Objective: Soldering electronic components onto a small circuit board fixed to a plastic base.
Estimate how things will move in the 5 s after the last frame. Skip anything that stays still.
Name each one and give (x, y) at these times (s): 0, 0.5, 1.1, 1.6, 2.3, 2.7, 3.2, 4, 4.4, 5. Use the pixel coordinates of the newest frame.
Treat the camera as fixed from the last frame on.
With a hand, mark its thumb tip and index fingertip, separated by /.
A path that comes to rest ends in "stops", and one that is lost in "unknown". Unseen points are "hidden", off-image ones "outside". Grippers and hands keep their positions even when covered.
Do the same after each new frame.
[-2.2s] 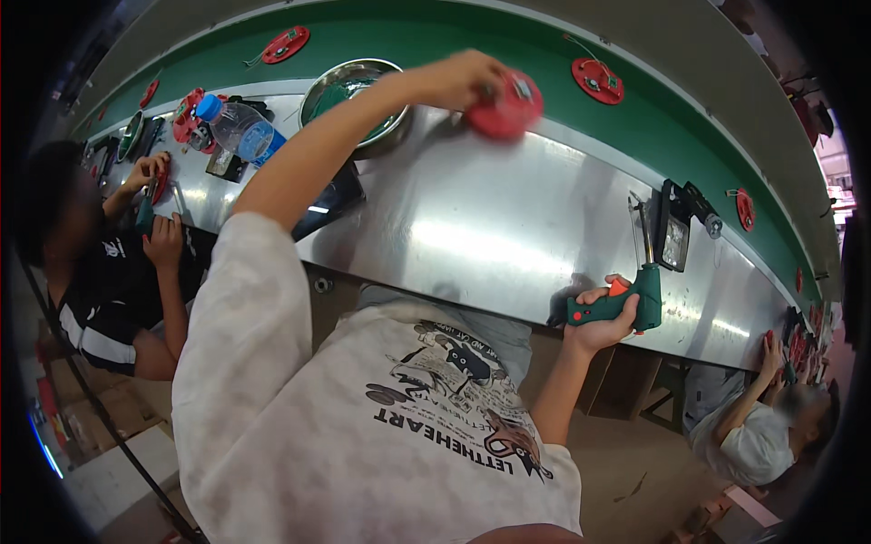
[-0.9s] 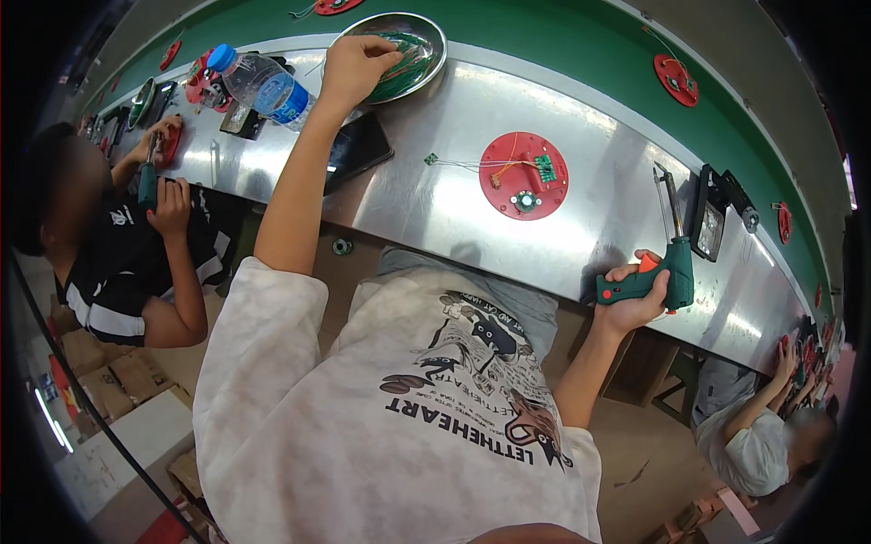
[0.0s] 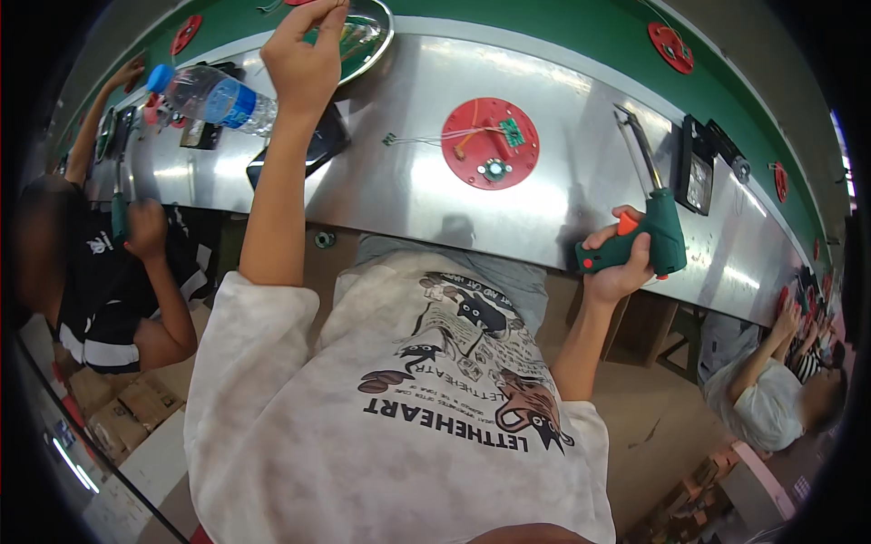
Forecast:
green soldering gun: (660, 228) (607, 217) (608, 214) (614, 216) (612, 216) (609, 218) (609, 216) (662, 244) (694, 381) (699, 321)
red round base with circuit board: (490, 143) (490, 143) (490, 143) (490, 143) (490, 143) (490, 143) (490, 143) (490, 143) (490, 143) (612, 66)
short thin wire: (340, 11) (493, 139) (494, 137) (496, 136) (495, 135) (495, 134) (493, 133) (498, 131) (485, 131) hidden
left hand: (364, 16)/outside (485, 148)/(484, 144) (484, 148)/(480, 145) (484, 148)/(479, 154) (486, 146)/(483, 143) (484, 149)/(484, 142) (483, 149)/(484, 148) (489, 151)/(490, 147) (480, 154)/(482, 136) (600, 52)/(592, 10)
right hand: (647, 235)/(628, 212) (584, 239)/(588, 205) (586, 239)/(583, 209) (596, 239)/(595, 205) (589, 238)/(592, 207) (589, 241)/(589, 208) (588, 242)/(589, 207) (634, 252)/(638, 221) (702, 339)/(716, 332) (679, 300)/(684, 295)

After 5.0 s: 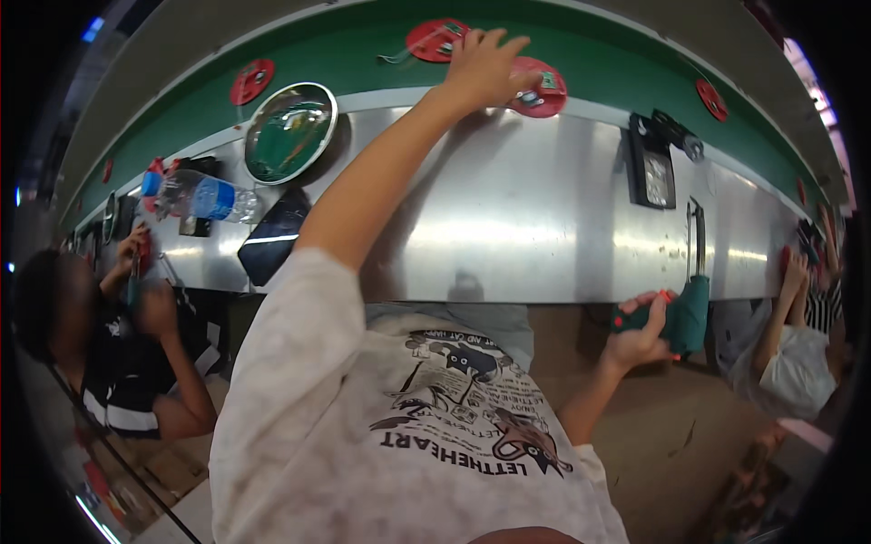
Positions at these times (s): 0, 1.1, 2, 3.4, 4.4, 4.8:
green soldering gun: (689, 310) (623, 237) (533, 236) (537, 239) (567, 235) (602, 243)
red round base with circuit board: (536, 88) (661, 98) stops
red round base with circuit board: (437, 41) (437, 41) (437, 41) (437, 41) (437, 41) (416, 184)
short thin wire: hidden (314, 117) (424, 177) (422, 175) (427, 176) hidden
left hand: (524, 78)/(506, 39) (316, 118)/(315, 113) (417, 189)/(416, 186) (409, 187)/(417, 173) (419, 187)/(423, 178) (441, 189)/(444, 151)
right hand: (661, 296)/(666, 290) (601, 242)/(597, 230) (513, 262)/(509, 243) (517, 263)/(516, 232) (543, 255)/(544, 222) (584, 253)/(579, 228)

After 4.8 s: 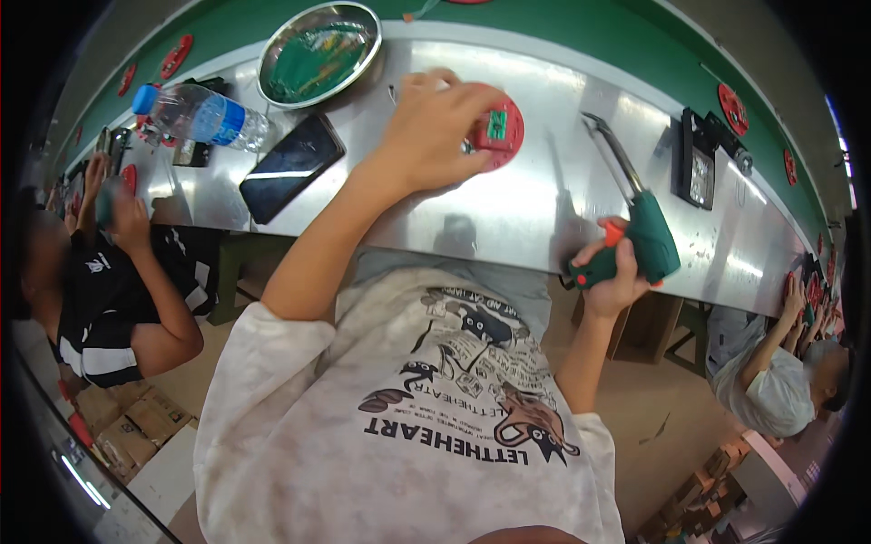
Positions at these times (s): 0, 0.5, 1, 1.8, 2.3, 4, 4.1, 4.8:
green soldering gun: (648, 234) (672, 241) (674, 237) (595, 250) (567, 249) (588, 251) (596, 253) (681, 266)
red round base with circuit board: (485, 131) (733, 112) stops
red round base with circuit board: hidden outside (440, 169) stops
short thin wire: hidden hidden hidden (433, 155) (451, 165) (457, 163) (458, 163) hidden
left hand: (493, 140)/(505, 101) outside (383, 54)/(377, 34) (421, 155)/(423, 146) (434, 171)/(439, 161) (438, 177)/(450, 166) (439, 177)/(450, 165) (514, 7)/outside
right hand: (630, 240)/(626, 213) (665, 244)/(642, 221) (661, 241)/(639, 221) (568, 267)/(574, 230) (544, 273)/(545, 239) (563, 272)/(565, 233) (568, 271)/(571, 232) (666, 266)/(649, 237)

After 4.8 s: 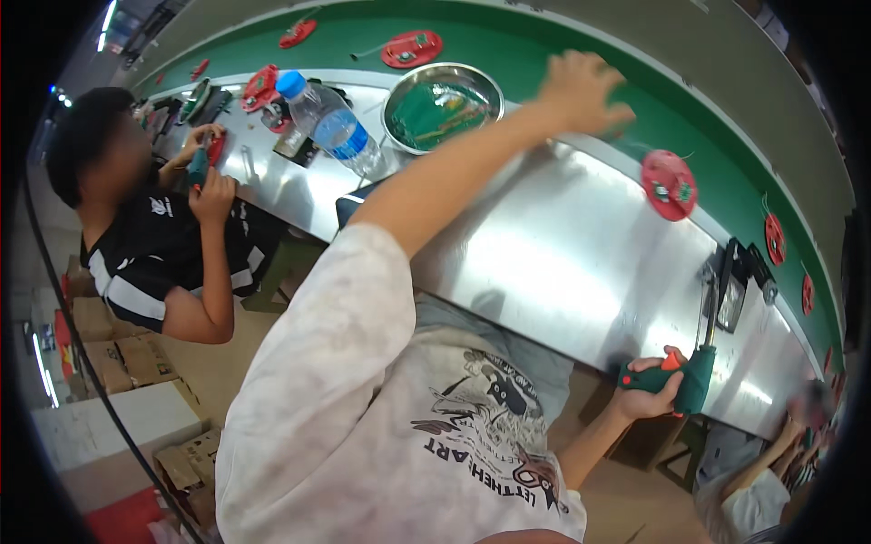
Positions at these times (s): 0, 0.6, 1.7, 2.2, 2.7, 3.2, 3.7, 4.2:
green soldering gun: (694, 377) (691, 372) (685, 357) (610, 344) (607, 334) (610, 331) (621, 336) (611, 334)
red round base with circuit board: (411, 49) (568, 141) (523, 239) stops
short thin wire: hidden hidden (465, 100) (530, 236) stops
left hand: (610, 116)/(604, 78) (563, 145)/(574, 119) (460, 104)/(462, 96) (520, 243)/(520, 236) stops
right hand: (682, 375)/(673, 347) (679, 371)/(672, 348) (671, 358)/(670, 336) (582, 355)/(596, 324) stops

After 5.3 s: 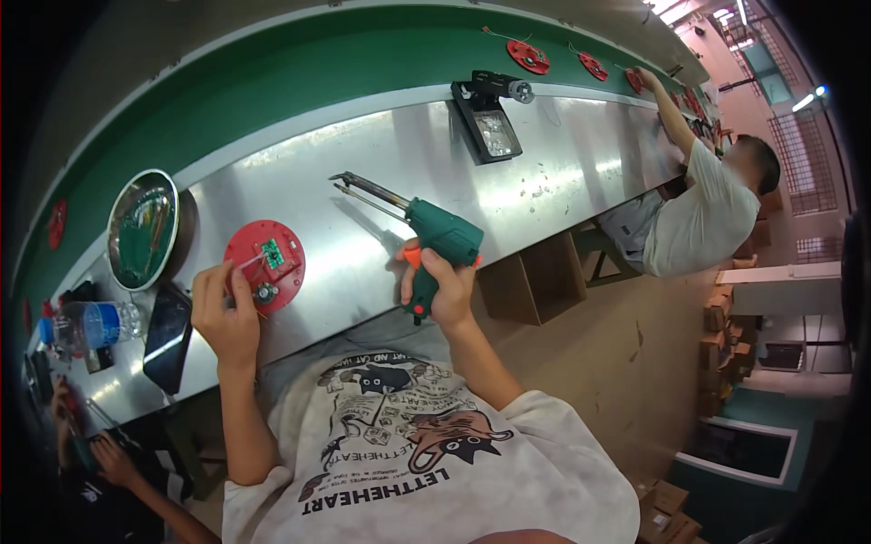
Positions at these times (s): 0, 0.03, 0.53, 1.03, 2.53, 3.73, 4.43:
green soldering gun: (440, 231) (445, 229) (538, 259) (478, 217) stops
red round base with circuit board: (264, 268) (264, 263) (379, 68) (438, 58) stops
red round base with circuit board: (56, 223) (56, 223) (56, 223) (56, 223) (284, 266) (248, 281) (248, 281)
left hand: (246, 271)/(237, 258) (242, 268)/(227, 252) (364, 64)/(346, 50) (195, 73)/(199, 64) (281, 247)/(278, 262) (150, 198)/(149, 189) (166, 205)/(167, 211)
right hand: (426, 251)/(409, 241) (432, 250)/(415, 240) (529, 268)/(506, 256) (473, 232)/(446, 227) (457, 221)/(433, 213) (467, 225)/(437, 222) (470, 226)/(439, 223)

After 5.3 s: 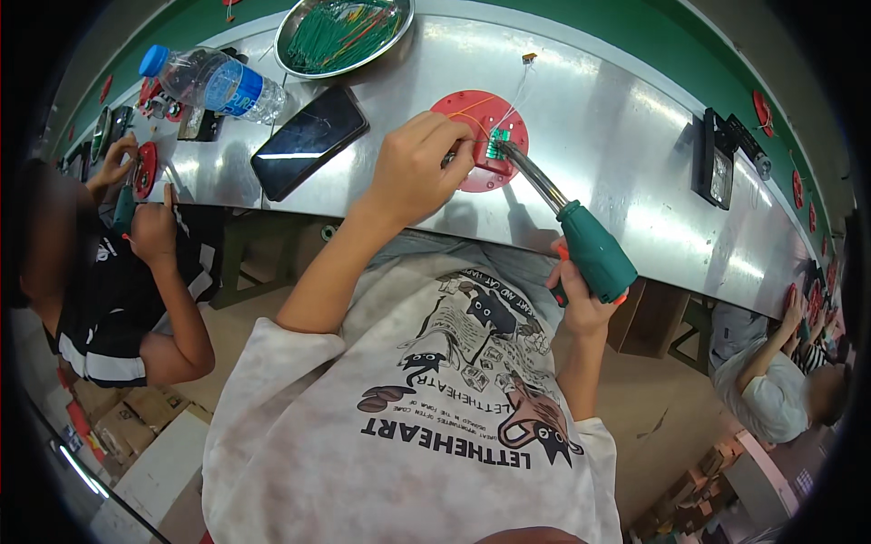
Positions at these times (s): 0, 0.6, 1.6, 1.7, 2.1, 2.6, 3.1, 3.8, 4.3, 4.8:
green soldering gun: (591, 246) (596, 242) (592, 248) (595, 245) (636, 247) (670, 227) (677, 242) (668, 221) (672, 230) (673, 236)
red round base with circuit board: (478, 140) (478, 140) (478, 140) (478, 140) (478, 140) (503, 130) outside stops
red round base with circuit board: hidden hidden hidden hidden hidden outside outside outside (494, 104) (505, 132)
right hand: (565, 262)/(573, 229) (567, 262)/(569, 228) (564, 265)/(570, 233) (566, 265)/(570, 233) (611, 256)/(615, 224) (656, 228)/(635, 212) (668, 244)/(643, 220) (665, 229)/(644, 214) (669, 234)/(647, 215) (667, 238)/(645, 220)

